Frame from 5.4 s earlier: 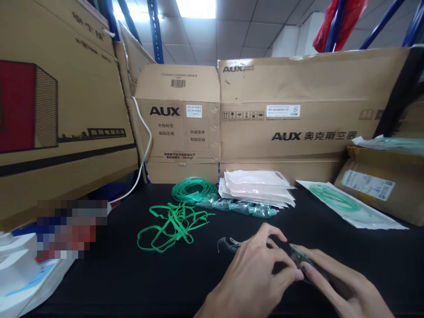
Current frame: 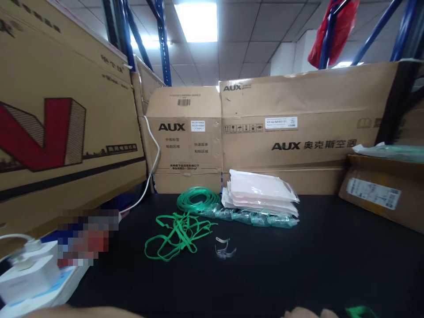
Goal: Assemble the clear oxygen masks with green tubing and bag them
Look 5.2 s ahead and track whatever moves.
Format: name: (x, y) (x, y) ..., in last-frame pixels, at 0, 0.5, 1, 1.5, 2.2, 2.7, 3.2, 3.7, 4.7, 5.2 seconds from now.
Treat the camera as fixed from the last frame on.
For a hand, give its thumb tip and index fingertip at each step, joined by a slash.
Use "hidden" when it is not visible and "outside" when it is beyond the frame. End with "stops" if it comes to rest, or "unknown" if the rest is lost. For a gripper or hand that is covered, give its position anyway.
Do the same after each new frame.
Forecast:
coil of green tubing: hidden (223, 172) (199, 197) stops
clear green oxygen mask: hidden hidden (317, 250) (308, 276) (295, 256) (288, 249) (275, 265) (274, 271) (279, 273) (303, 228)
green elastic strap: hidden hidden (296, 272) (289, 289) (188, 231) hidden hidden hidden hidden hidden
metal nose clip: hidden hidden hidden hidden hidden (285, 261) (264, 268) (263, 269) (247, 264) (240, 262)

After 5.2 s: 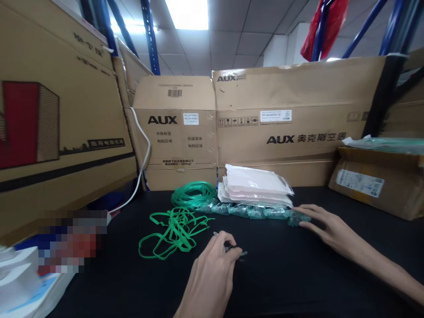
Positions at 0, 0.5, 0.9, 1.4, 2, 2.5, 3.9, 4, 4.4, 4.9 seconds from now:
metal nose clip: (238, 254) (239, 255) (239, 255) (239, 255) (239, 255) (239, 255) hidden hidden hidden (238, 228)
smartphone in orange case: (70, 243) (70, 243) (74, 241) (84, 235) (83, 237) (84, 233) stops
left hand: (229, 252)/(242, 258) (218, 256)/(228, 251) (109, 244)/(102, 243) (75, 254)/(90, 239) (68, 259)/(87, 238) (214, 271)/(229, 273) (229, 228)/(235, 233) (227, 226)/(233, 233) (235, 229)/(243, 233) (241, 231)/(240, 227)
right hand: (300, 220)/(291, 210) (221, 216)/(211, 210) (200, 218)/(199, 210) (200, 218)/(199, 210) (200, 219)/(198, 210) (192, 195)/(193, 192) (249, 240)/(242, 221) (249, 240)/(242, 224) (252, 236)/(243, 225) (248, 235)/(239, 227)

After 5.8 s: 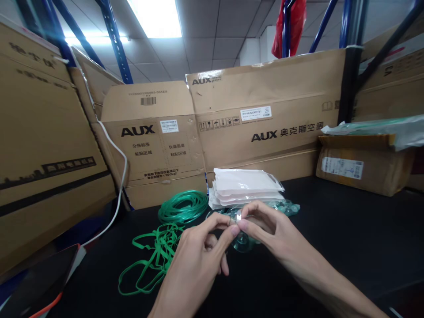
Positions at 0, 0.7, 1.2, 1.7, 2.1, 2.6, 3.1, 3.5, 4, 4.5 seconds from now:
metal nose clip: (238, 218) (239, 225) (241, 228) (242, 231) (237, 228) (237, 229) (239, 231) (245, 234) (250, 247) (246, 262)
clear green oxygen mask: (242, 231) (242, 231) (240, 231) (244, 234) (239, 237) (242, 235) (243, 233) (244, 238) (247, 246) (244, 255)
left hand: (240, 225)/(238, 234) (243, 234)/(241, 230) (239, 233)/(234, 243) (238, 236)/(239, 241) (232, 231)/(231, 238) (236, 232)/(238, 232) (233, 233)/(237, 234) (236, 239)/(243, 236) (244, 251)/(245, 253) (238, 257)/(244, 269)
right hand: (238, 221)/(243, 225) (245, 221)/(249, 225) (242, 226)/(247, 219) (240, 240)/(244, 225) (238, 238)/(235, 227) (238, 241)/(245, 233) (238, 240)/(242, 237) (241, 245)/(245, 244) (250, 253)/(253, 248) (244, 263)/(249, 275)

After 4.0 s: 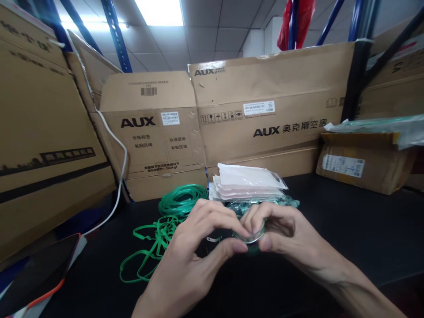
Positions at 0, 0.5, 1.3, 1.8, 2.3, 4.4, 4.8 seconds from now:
metal nose clip: (252, 238) (248, 251) (257, 258) (252, 254) (258, 260) hidden (254, 239)
clear green oxygen mask: (250, 237) (246, 245) (255, 253) (250, 248) (254, 255) (279, 248) (287, 258)
left hand: (247, 241)/(248, 243) (240, 247)/(247, 258) (233, 243)/(250, 264) (244, 255)/(249, 257) (246, 258)/(244, 262) (259, 238)/(255, 251) unknown
right hand: (254, 242)/(256, 238) (247, 252)/(252, 264) (245, 254)/(258, 270) (249, 260)/(254, 266) (250, 260)/(256, 279) unknown

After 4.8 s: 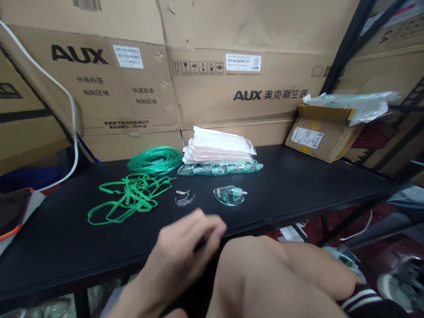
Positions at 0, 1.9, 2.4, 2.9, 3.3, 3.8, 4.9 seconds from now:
green elastic strap: hidden hidden (124, 199) (100, 165) (111, 86) (180, 212) (188, 228)

